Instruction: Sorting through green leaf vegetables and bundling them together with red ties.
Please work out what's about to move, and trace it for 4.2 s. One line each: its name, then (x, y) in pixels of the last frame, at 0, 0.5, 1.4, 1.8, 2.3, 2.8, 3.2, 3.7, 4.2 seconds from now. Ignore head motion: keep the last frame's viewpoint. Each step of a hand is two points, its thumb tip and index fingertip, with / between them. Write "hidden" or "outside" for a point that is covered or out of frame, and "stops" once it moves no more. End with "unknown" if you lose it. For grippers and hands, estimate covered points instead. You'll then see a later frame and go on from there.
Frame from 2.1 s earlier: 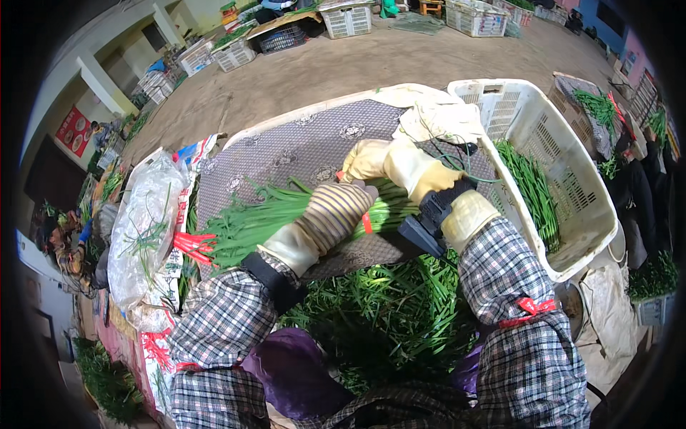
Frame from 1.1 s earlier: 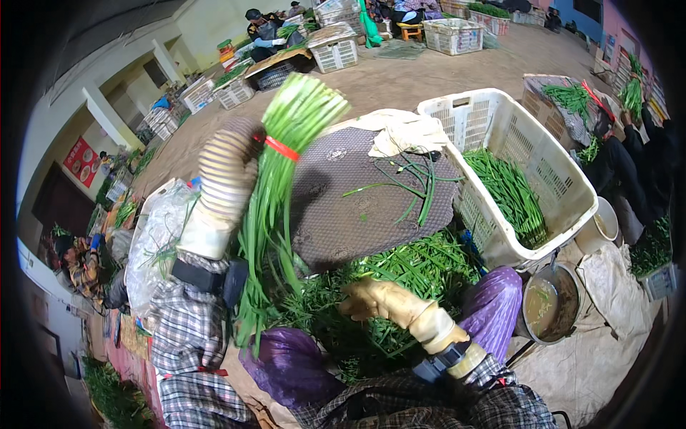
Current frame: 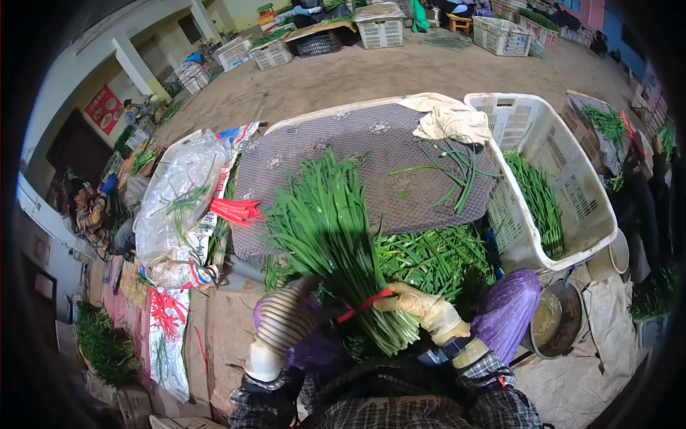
chive bundle with red tie: (343, 252) (371, 239) (492, 88) (662, 273) (607, 314) (628, 330) (622, 333) (608, 400) outside
left hand: (327, 301)/(316, 279) (345, 270)/(366, 262) (429, 183)/(434, 169) (579, 314)/(596, 310) (564, 320)/(575, 300) (573, 204)/(577, 193) (540, 173)/(542, 175) (521, 166)/(526, 170) (484, 154)/(487, 157)
right hand: (386, 303)/(374, 296) (408, 274)/(391, 267) (465, 174)/(461, 130) (639, 300)/(639, 285) (567, 335)/(568, 333) (592, 340)/(593, 337) (581, 349)/(581, 347) (569, 417)/(583, 406) outside

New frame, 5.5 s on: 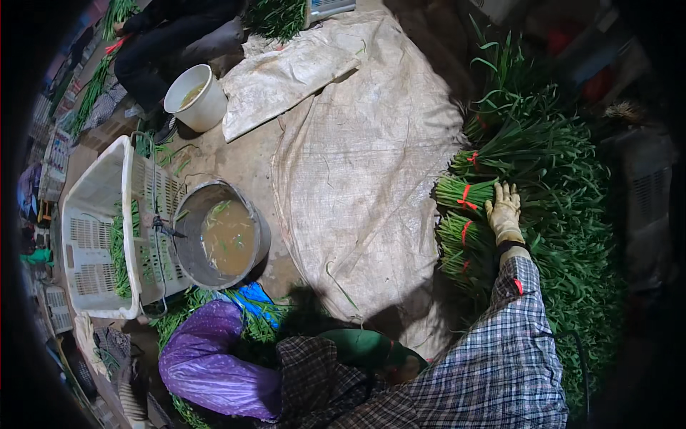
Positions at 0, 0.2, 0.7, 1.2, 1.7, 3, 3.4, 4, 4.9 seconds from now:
few thin chive flower stalks: (114, 368) (114, 368) (114, 368) (114, 368) (114, 368) (134, 361) (183, 423) hidden hidden
left hand: (130, 375)/(127, 361) (138, 369)/(131, 354) (120, 381)/(118, 368) (118, 351)/(120, 334) (129, 399)/(126, 394) (155, 396)/(151, 383) (179, 426)/(175, 419) unknown
right hand: (487, 204)/(497, 183) (486, 199)/(492, 175) (398, 222)/(395, 210) (166, 298)/(160, 292) (87, 267)/(89, 263) (139, 366)/(138, 358) outside (176, 394)/(167, 388) (145, 395)/(138, 387)

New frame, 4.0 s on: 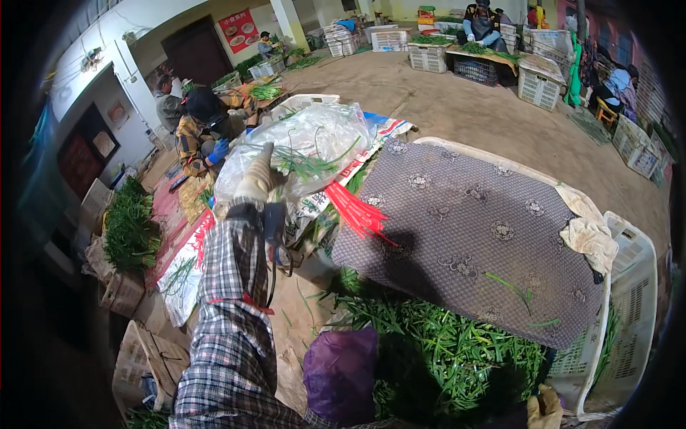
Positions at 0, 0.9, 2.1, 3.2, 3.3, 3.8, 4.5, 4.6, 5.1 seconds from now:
large untied bunch of chives: hidden hidden (578, 339) (573, 337) (579, 344) (579, 338) (636, 300) (636, 289) (488, 291)
left hand: (275, 141)/(272, 145) (248, 194)/(245, 182) (460, 270)/(458, 250) (459, 266)/(457, 251) (464, 271)/(462, 258) (463, 271)/(462, 259) (638, 341)/(628, 332) (628, 350)/(624, 336) (457, 381)/(461, 378)
right hand: (533, 400)/(541, 386) (568, 399)/(575, 390) (578, 392)/(593, 393) (574, 387)/(577, 392) (575, 390)/(591, 392) (587, 381)/(587, 383) (628, 362)/(622, 356) (635, 361)/(624, 352) (431, 393)/(452, 403)

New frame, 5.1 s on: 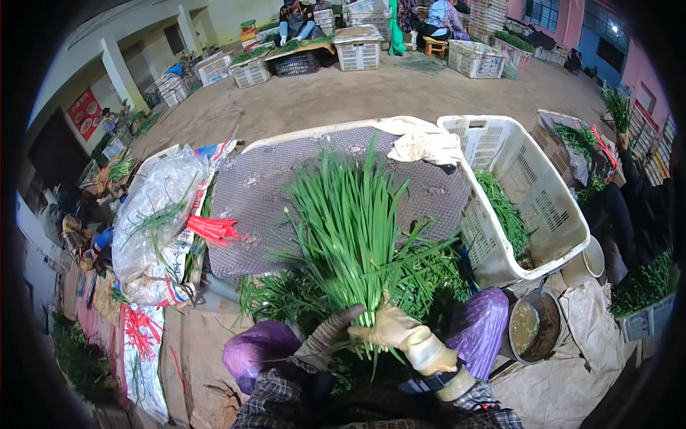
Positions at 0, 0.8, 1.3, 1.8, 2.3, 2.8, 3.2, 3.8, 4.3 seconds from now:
large untied bunch of chives: (352, 236) (356, 253) (356, 249) (366, 242) (357, 249) (364, 181) (340, 118) (344, 119) (323, 138)
left hand: (359, 312)/(371, 311) (354, 321)/(371, 320) (364, 330)/(368, 320) (379, 335)/(374, 312) (354, 287)/(352, 265) (353, 241)/(362, 222) (324, 164)/(325, 144) (343, 143)/(348, 125) (371, 117)/(379, 112)
right hand: (351, 334)/(383, 334) (385, 296)/(411, 280) (386, 263)/(392, 266) (376, 276)/(381, 262) (370, 282)/(380, 256) (366, 241)/(380, 211) (345, 174)/(366, 115) (359, 131)/(357, 124) (376, 144)/(391, 90)

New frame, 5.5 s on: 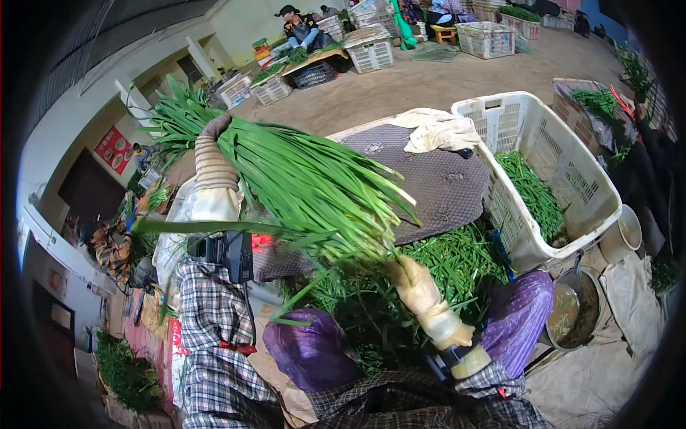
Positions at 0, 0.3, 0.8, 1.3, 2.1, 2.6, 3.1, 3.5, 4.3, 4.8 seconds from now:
large untied bunch of chives: (289, 177) (280, 182) (310, 172) (319, 148) (315, 154) (306, 170) (343, 186) (337, 207) (302, 194) (302, 194)
left hand: (228, 108)/(239, 121) (223, 115)/(233, 126) (258, 109)/(267, 123) (248, 83)/(263, 92) (248, 82)/(258, 89) (210, 100)/(226, 102) (243, 131)/(255, 130) (239, 152)/(248, 148) (210, 146)/(223, 146) (227, 135)/(239, 137)
right hand: (395, 266)/(392, 264) (381, 286)/(403, 229) (414, 335)/(412, 305) (440, 283)/(436, 276) (427, 263)/(421, 237) (414, 285)/(429, 242) (425, 288)/(411, 275) (424, 311)/(425, 268) (413, 270)/(421, 248) (377, 278)/(377, 267)

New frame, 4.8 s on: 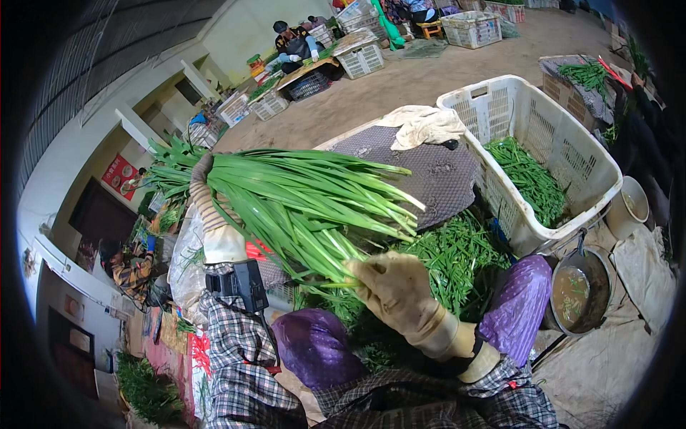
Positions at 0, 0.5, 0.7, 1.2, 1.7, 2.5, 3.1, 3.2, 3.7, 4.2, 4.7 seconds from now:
large untied bunch of chives: (281, 202) (284, 204) (286, 198) (291, 197) (280, 209) (299, 210) (295, 213) (284, 211) (279, 208) (289, 198) (294, 184)
left hand: (207, 155)/(219, 155) (201, 157)/(212, 154) (198, 151)/(209, 149) (217, 142)/(226, 142) (204, 154)/(217, 155) (216, 147)/(229, 143) (217, 146)/(227, 148) (203, 147)/(217, 145) (198, 147)/(210, 151) (227, 134)/(234, 143) (227, 124)/(241, 132)
right hand: (354, 275)/(354, 264) (402, 277)/(389, 263) (386, 235)/(384, 223) (363, 233)/(361, 203) (428, 300)/(423, 287) (412, 261)/(386, 260) (399, 273)/(393, 269) (419, 289)/(414, 284) (423, 297)/(427, 296) (391, 305)/(393, 309) (361, 270)/(366, 259)

